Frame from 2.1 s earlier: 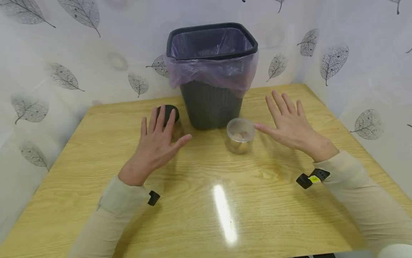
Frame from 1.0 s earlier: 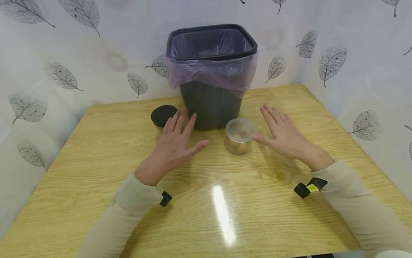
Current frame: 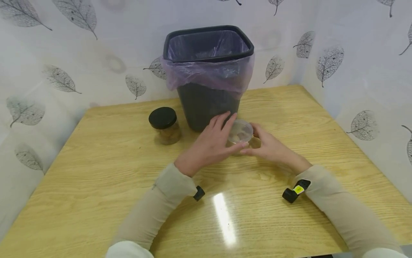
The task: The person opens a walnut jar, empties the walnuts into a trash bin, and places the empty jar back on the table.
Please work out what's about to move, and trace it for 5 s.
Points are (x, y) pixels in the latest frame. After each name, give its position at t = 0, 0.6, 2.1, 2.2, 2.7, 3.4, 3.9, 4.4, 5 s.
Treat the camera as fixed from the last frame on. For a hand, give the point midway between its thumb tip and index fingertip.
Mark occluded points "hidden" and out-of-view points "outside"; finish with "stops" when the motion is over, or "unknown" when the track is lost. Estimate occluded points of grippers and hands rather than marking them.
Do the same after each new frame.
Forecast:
clear plastic jar: (240, 139) (241, 139) (224, 121) (224, 121) (225, 127) (224, 130) (223, 129) (229, 125) (229, 124)
clear round lid: (241, 131) (241, 131) (214, 118) (215, 118) (216, 117) (216, 118) (213, 118) (218, 121) (218, 119)
left hand: (241, 128) (243, 128) (219, 115) (220, 115) (217, 114) (217, 115) (217, 114) (222, 120) (221, 118)
right hand: (243, 137) (241, 134) (220, 121) (221, 122) (221, 125) (220, 127) (219, 127) (223, 123) (224, 123)

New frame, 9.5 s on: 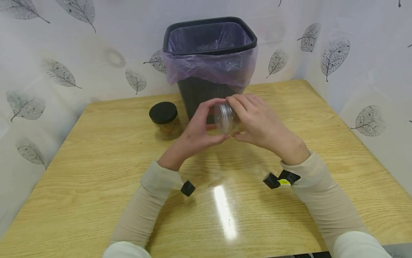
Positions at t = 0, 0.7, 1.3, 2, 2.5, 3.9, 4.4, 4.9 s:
clear plastic jar: (235, 120) (234, 119) (235, 119) (235, 115) (237, 113) (242, 92) (242, 87) (245, 72)
clear round lid: (223, 118) (221, 117) (218, 119) (208, 128) (208, 140) (200, 147) stops
walnut: hidden hidden (225, 123) (227, 121) (230, 119) (234, 100) (234, 95) (237, 82)
walnut: hidden hidden hidden (243, 124) (245, 122) (251, 102) (252, 97) (257, 83)
left hand: (227, 119) (225, 116) (222, 118) (212, 126) (210, 137) (200, 132) (187, 98) (182, 49)
right hand: (231, 117) (231, 118) (230, 118) (232, 115) (236, 113) (241, 91) (242, 86) (246, 72)

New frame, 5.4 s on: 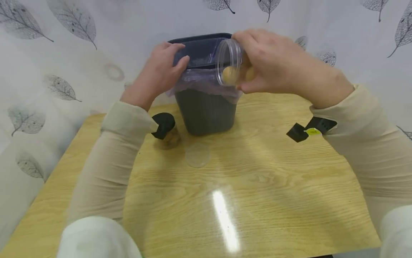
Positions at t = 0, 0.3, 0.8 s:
clear plastic jar: (237, 63) (237, 55) (232, 33)
walnut: (230, 75) (230, 66) (225, 45)
walnut: (250, 74) (249, 65) (241, 43)
right hand: (238, 63) (237, 54) (231, 31)

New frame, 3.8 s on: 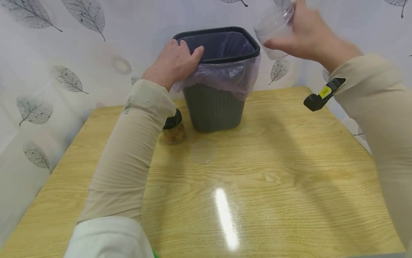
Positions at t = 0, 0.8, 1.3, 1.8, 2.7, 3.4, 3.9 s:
clear plastic jar: (276, 33) (278, 64) (274, 80) (270, 93) (262, 107) stops
right hand: (275, 22) (281, 58) (270, 79) (267, 91) (263, 105) (263, 110) (266, 102)

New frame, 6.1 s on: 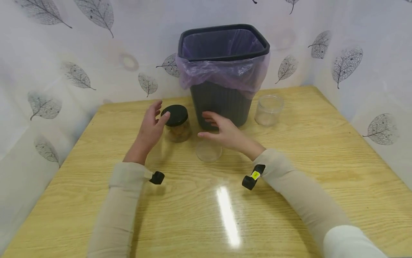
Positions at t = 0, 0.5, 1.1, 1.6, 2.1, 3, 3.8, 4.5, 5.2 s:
jar with black lid: (176, 123) (177, 123) (177, 124) (177, 124) (184, 126) (216, 129) (226, 128) (228, 127) (229, 127)
left hand: (165, 106) (171, 110) (174, 114) (172, 114) (181, 115) (210, 122) (217, 114) (217, 112) (222, 118)
right hand: (201, 124) (186, 123) (180, 127) (179, 126) (184, 131) (214, 131) (224, 130) (225, 125) (228, 124)

